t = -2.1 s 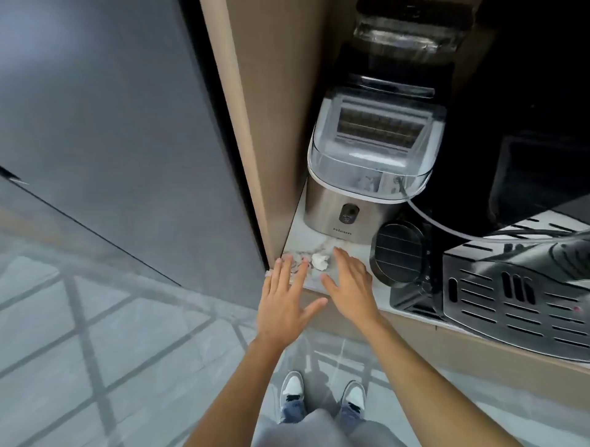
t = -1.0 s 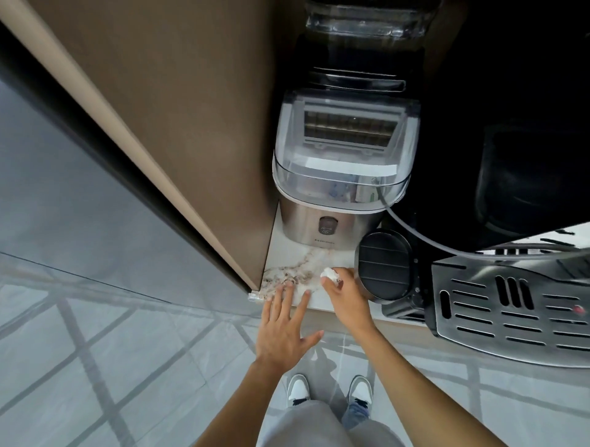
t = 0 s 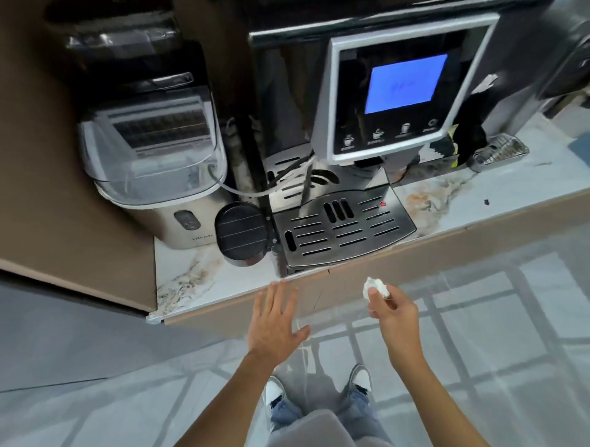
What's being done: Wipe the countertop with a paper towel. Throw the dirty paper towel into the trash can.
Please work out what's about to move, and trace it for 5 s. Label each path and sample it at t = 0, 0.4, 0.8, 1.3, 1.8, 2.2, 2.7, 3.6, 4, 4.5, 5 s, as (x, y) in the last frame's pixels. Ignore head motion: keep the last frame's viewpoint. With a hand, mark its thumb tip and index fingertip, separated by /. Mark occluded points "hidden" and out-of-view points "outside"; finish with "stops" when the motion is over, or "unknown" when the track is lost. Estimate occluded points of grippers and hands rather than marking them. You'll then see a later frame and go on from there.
crumpled white paper towel: (375, 288) (439, 277) (503, 267) (560, 242) outside outside outside outside (566, 54) (569, 56) hidden
left hand: (310, 325)/(293, 288) (350, 310)/(333, 276) (399, 293)/(384, 259) (462, 267)/(451, 236) (508, 251)/(507, 226) (539, 231)/(537, 207) (566, 192)/(551, 174) (562, 183)/(542, 171) (557, 186)/(537, 173) (555, 185)/(534, 172) (562, 182)/(536, 171)
right hand: (371, 289)/(366, 289) (435, 277)/(432, 273) (498, 266)/(495, 262) (558, 243)/(550, 240) outside outside outside outside (566, 53)/(560, 58) (571, 54)/(566, 54) outside

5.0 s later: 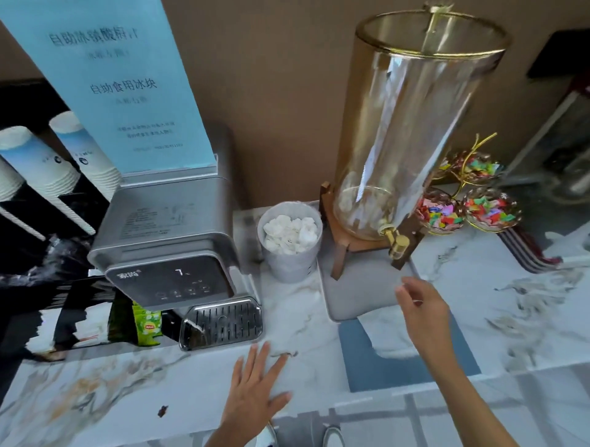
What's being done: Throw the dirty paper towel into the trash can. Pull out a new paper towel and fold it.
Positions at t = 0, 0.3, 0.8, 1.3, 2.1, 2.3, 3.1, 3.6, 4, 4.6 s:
white paper towel sheet: (387, 332) (387, 332) (400, 333) (409, 327) (410, 324) (391, 321) (263, 356) (215, 387) (215, 387) (184, 372)
left hand: (287, 393)/(277, 361) (291, 388)/(279, 360) (299, 383)/(285, 366) (304, 382)/(286, 374) (368, 313)/(361, 289) (348, 302)/(348, 292) (221, 354)/(230, 348) (164, 384)/(173, 392) (150, 381)/(122, 367) (137, 390)/(128, 382)
right hand: (399, 289)/(398, 282) (429, 313)/(440, 308) (428, 318)/(432, 323) (435, 296)/(437, 308) (410, 274)/(402, 278) (412, 272)/(400, 272) (298, 335)/(294, 316) (253, 345)/(247, 337) (263, 327)/(274, 323) (242, 335)/(234, 329)

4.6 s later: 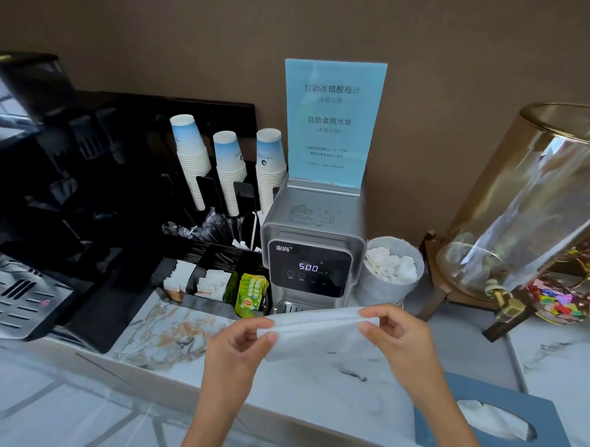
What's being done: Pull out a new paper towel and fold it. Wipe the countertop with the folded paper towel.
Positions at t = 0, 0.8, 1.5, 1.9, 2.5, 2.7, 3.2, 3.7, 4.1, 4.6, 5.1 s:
white paper towel sheet: (316, 333) (243, 403) (238, 397) (235, 396) (229, 406) (230, 399) (233, 387) (230, 391) (229, 401) (225, 404) (221, 406)
left hand: (274, 334)/(274, 324) (199, 411)/(193, 420) (208, 430)/(210, 427) (203, 428)/(206, 426) (194, 441)/(192, 442) (207, 440)/(200, 435) (201, 422)/(224, 391) (202, 424)/(233, 386) (206, 423)/(234, 388) (205, 429)/(232, 392) (208, 425)/(231, 394)
right hand: (360, 325)/(360, 316) (269, 359)/(266, 362) (244, 351)/(250, 350) (240, 352)/(242, 344) (243, 400)/(233, 372) (242, 398)/(236, 373) (241, 397)/(235, 373) (243, 404)/(232, 379) (246, 417)/(227, 389) (246, 422)/(223, 401) (244, 428)/(224, 416)

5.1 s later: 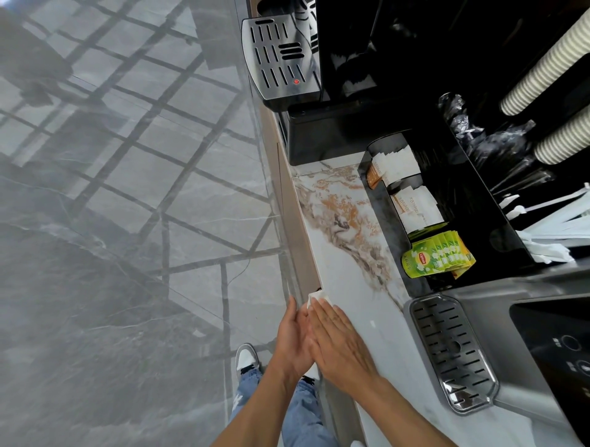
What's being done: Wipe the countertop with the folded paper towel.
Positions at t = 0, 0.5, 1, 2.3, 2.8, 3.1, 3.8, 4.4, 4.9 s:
white paper towel sheet: (316, 299) (316, 300) (321, 311) (311, 307) (384, 322) (436, 370) outside outside outside
left hand: (298, 298)/(330, 301) (315, 306)/(331, 308) (320, 314)/(326, 304) (297, 302)/(307, 290) (364, 309)/(375, 303) (415, 347)/(429, 346) outside outside outside
right hand: (315, 335)/(311, 307) (314, 342)/(306, 313) (331, 354)/(321, 328) (337, 304)/(333, 300) (402, 336)/(406, 319) (482, 407)/(447, 399) outside outside outside

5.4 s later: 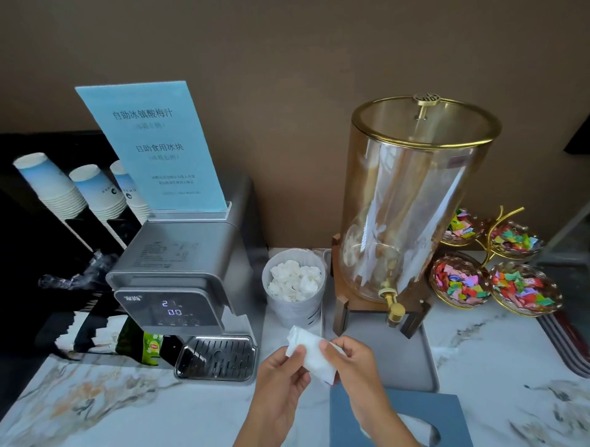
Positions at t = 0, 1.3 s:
white paper towel sheet: (313, 354) (301, 278)
left hand: (304, 350)/(312, 352) (281, 318)/(287, 319)
right hand: (320, 345)/(325, 359) (307, 282)/(308, 284)

